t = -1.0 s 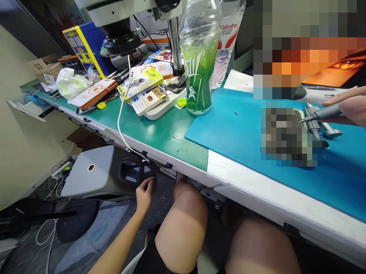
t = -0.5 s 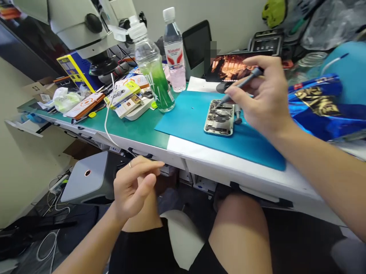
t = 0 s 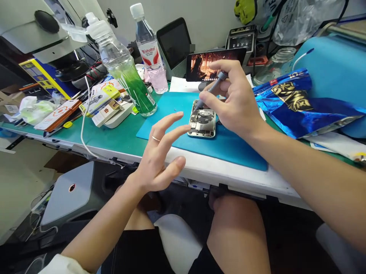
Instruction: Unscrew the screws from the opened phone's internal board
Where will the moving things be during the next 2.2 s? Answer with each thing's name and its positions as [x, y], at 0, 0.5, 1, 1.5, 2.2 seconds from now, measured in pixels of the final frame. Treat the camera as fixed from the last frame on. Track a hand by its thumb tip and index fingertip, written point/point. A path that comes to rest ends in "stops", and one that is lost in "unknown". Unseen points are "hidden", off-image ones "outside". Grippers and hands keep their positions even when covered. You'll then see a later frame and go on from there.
grey precision screwdriver: [208, 91] [218, 87] [229, 79] [234, 75] [230, 75]
left hand: [185, 160]/[193, 130] [185, 150]/[193, 134] [199, 148]/[195, 127] [199, 148]/[196, 128] [195, 146]/[195, 126]
right hand: [196, 97]/[204, 74] [204, 94]/[217, 67] [215, 83]/[235, 52] [220, 79]/[241, 46] [215, 83]/[234, 52]

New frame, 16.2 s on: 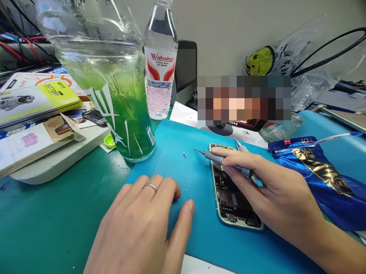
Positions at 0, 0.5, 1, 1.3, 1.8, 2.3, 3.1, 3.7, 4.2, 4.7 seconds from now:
grey precision screwdriver: [230, 164] [242, 164] [307, 203] [303, 214] [314, 227] [319, 217] [319, 215] hidden [310, 212] [288, 198]
left hand: [179, 198]/[173, 208] [178, 197]/[177, 197] [200, 207]/[206, 189] [204, 209]/[220, 205] [205, 212]/[222, 210] [202, 207]/[218, 215] [204, 208]/[220, 219] [202, 209]/[222, 216] [203, 209]/[222, 217] [204, 214]/[218, 212]
right hand: [224, 166]/[215, 165] [235, 167]/[230, 153] unknown

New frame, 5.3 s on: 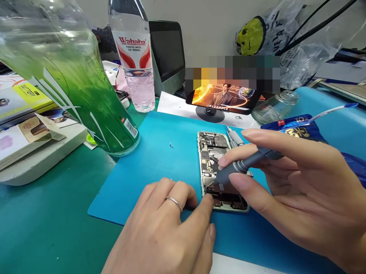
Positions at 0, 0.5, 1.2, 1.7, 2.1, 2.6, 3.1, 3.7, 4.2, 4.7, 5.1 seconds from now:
grey precision screwdriver: [242, 166] [241, 168] [240, 170] [260, 165] [265, 162] [263, 162] [260, 162] [243, 169] [239, 170] [235, 168] [233, 170]
left hand: [195, 211]/[210, 198] [196, 213]/[210, 197] [201, 212]/[211, 193] [204, 213]/[216, 188] [207, 217]/[217, 187] [203, 212]/[214, 186] [199, 210]/[215, 189] [205, 220]/[213, 193] [205, 219]/[213, 192] [205, 218]/[213, 194] [202, 217]/[213, 192]
right hand: [231, 171]/[244, 126] [228, 171]/[230, 128] [228, 171]/[225, 128] [229, 176]/[281, 123] [231, 180]/[296, 122] [259, 178]/[289, 118] [255, 176]/[284, 116] [230, 175]/[235, 127] [230, 177]/[232, 125] [242, 177]/[242, 126] unknown

